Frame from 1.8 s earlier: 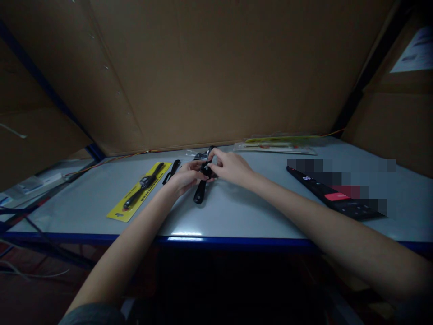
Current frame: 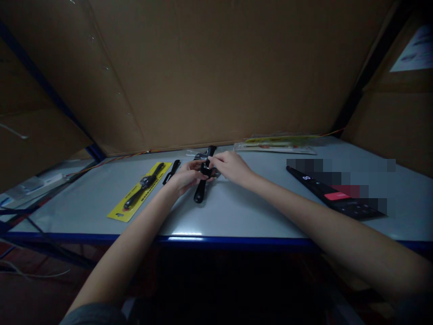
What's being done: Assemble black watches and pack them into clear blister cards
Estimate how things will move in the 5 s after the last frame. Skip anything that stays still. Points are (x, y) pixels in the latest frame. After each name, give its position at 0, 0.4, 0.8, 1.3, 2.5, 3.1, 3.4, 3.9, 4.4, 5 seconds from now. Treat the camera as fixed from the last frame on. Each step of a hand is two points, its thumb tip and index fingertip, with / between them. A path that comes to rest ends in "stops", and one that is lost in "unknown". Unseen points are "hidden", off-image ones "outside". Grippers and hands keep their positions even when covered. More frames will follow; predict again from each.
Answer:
black two-handled spokeshave: (206, 172) (205, 172) (204, 172) (205, 172) (200, 173) (193, 169) (193, 167) (191, 163) (195, 154) (195, 162)
clear plastic blister shell: (194, 153) (194, 153) (194, 153) (194, 153) (194, 153) (209, 151) (203, 146) (188, 160) (194, 150) (194, 160)
left hand: (208, 180)/(210, 163) (208, 180)/(210, 163) (208, 178)/(210, 161) (208, 179)/(210, 161) (207, 172)/(211, 167) (194, 161)/(196, 160) (186, 154)/(192, 157) (195, 157)/(197, 155) (196, 151)/(198, 144) (188, 150)/(197, 151)
right hand: (210, 158)/(211, 169) (208, 159)/(206, 168) (208, 160)/(208, 169) (209, 160)/(209, 168) (225, 139)/(222, 143) (216, 159)/(222, 155) (211, 153)/(222, 152) (189, 179)/(196, 171) (196, 178)/(199, 172) (202, 171)/(203, 168)

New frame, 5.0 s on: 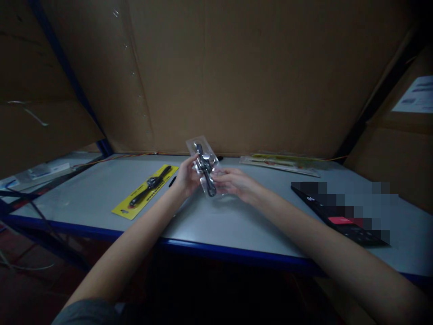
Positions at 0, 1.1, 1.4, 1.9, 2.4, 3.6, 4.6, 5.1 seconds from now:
black two-handled spokeshave: (204, 168) (224, 194) (225, 191) (225, 151) (216, 157) (212, 172) stops
clear plastic blister shell: (204, 166) (220, 204) (219, 200) (230, 146) (213, 159) (212, 176) stops
left hand: (199, 156)/(207, 158) (225, 188)/(234, 180) (229, 194)/(235, 176) (218, 165)/(225, 149) (202, 150)/(192, 132) (210, 167)/(206, 163) stops
right hand: (211, 177)/(211, 175) (233, 173)/(229, 162) (228, 167)/(229, 155) (252, 134)/(228, 162) (223, 172)/(217, 163) (277, 165)/(273, 166) (279, 154)/(276, 151) (280, 152)/(277, 151)

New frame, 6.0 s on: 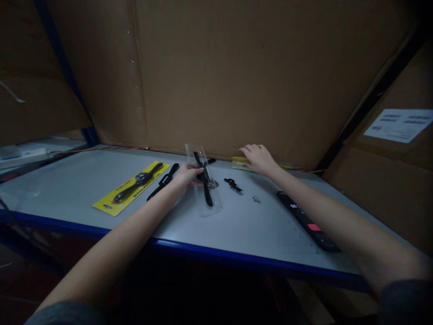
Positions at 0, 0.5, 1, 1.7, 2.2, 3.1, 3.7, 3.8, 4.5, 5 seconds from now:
black two-handled spokeshave: (204, 176) (203, 178) (221, 169) (186, 157) (176, 161) (196, 197) (198, 200) (198, 200) (196, 202) (198, 198)
clear plastic blister shell: (204, 180) (203, 181) (220, 170) (185, 157) (175, 160) (196, 199) (198, 203) (198, 203) (196, 205) (198, 202)
yellow backing card: (260, 162) (239, 154) (238, 158) (223, 156) (223, 143) (267, 137) (257, 143) (258, 143) (252, 146) (232, 158)
left hand: (204, 170)/(199, 166) (205, 172)/(202, 166) (225, 159)/(224, 160) (190, 149)/(193, 148) (181, 152)/(184, 150) (208, 190)/(213, 186) (208, 198)/(214, 186) (208, 198)/(214, 186) (206, 197)/(212, 185) (209, 192)/(213, 183)
right hand: (246, 161)/(241, 152) (238, 152)/(236, 149) (240, 157)/(243, 158) (248, 170)/(246, 160) (252, 150)/(244, 133) (254, 148)/(262, 146) (247, 156)/(257, 152) (247, 156)/(256, 152) (243, 159)/(248, 152) (223, 170)/(226, 160)

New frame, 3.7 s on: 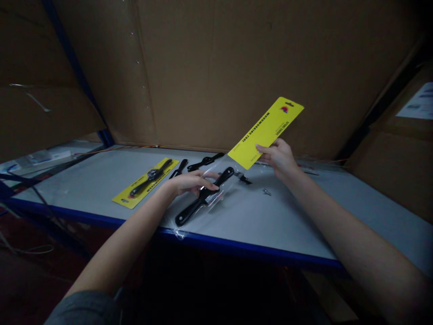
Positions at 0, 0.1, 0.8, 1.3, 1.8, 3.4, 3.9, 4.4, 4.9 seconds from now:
black two-handled spokeshave: (206, 192) (206, 192) (204, 194) (206, 191) (205, 194) hidden hidden (135, 173) (135, 173)
clear plastic blister shell: (206, 196) (207, 196) (207, 196) (209, 194) (208, 197) (167, 161) (148, 168) (134, 175) (134, 175)
yellow backing card: (267, 133) (268, 132) (263, 136) (243, 149) (238, 159) (168, 153) (150, 169) (145, 173) (138, 177)
left hand: (217, 190)/(222, 179) (217, 190)/(222, 179) (214, 190)/(221, 179) (217, 185)/(221, 176) (216, 168)/(223, 176) (177, 145)/(174, 135) (165, 161)/(153, 155) (168, 160)/(155, 158) (184, 177)/(172, 173)
right hand: (256, 147)/(266, 143) (256, 147)/(266, 143) (252, 150)/(257, 143) (231, 163)/(233, 152) (267, 134)/(268, 133) (237, 149)/(237, 149) (232, 155)/(232, 157) (231, 157)/(232, 158) (234, 167)/(236, 167)

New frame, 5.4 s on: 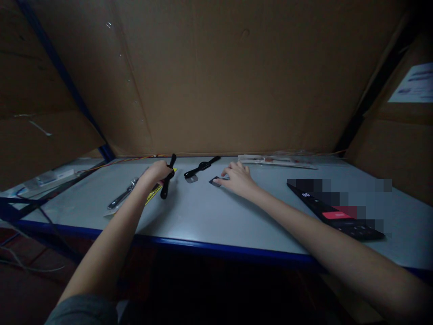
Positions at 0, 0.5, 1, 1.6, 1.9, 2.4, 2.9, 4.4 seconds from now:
black two-handled spokeshave: (168, 175) (192, 161) (196, 168) (201, 171) (208, 177) (215, 179) (216, 178) (210, 180)
square slotted metal blade: (216, 181) (218, 190) (218, 194) (220, 178) (218, 176) (220, 176) (219, 176) (212, 178)
left hand: (174, 173)/(172, 173) (199, 155)/(198, 158) (201, 160)/(201, 165) (208, 164)/(206, 167) (217, 171)/(214, 174) (220, 175)/(219, 175) (223, 181)/(222, 174) (215, 175)/(215, 175)
right hand: (216, 181)/(223, 178) (219, 198)/(223, 186) (221, 203)/(222, 190) (216, 180)/(220, 181) (218, 172)/(218, 168) (217, 174)/(222, 167) (220, 167)/(224, 167) (237, 173)/(237, 168)

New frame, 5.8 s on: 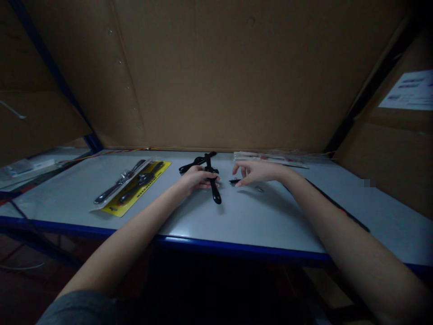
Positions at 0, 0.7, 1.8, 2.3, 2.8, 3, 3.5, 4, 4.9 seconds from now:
small silver screw: hidden (236, 192) (223, 174) (220, 168) (216, 171) (214, 172) stops
left hand: (219, 176)/(215, 172) (217, 176)/(214, 173) (218, 181)/(213, 172) (217, 180)/(214, 173) (219, 183)/(216, 175) (221, 183)/(217, 175) (222, 184)/(217, 175) stops
right hand: (237, 186)/(235, 175) (235, 176)/(233, 173) (220, 176)/(224, 166) (219, 165)/(217, 165) (216, 170)/(213, 171) (215, 172)/(218, 173) (215, 177)/(216, 172) (215, 176)/(219, 173) (214, 174)/(219, 174)

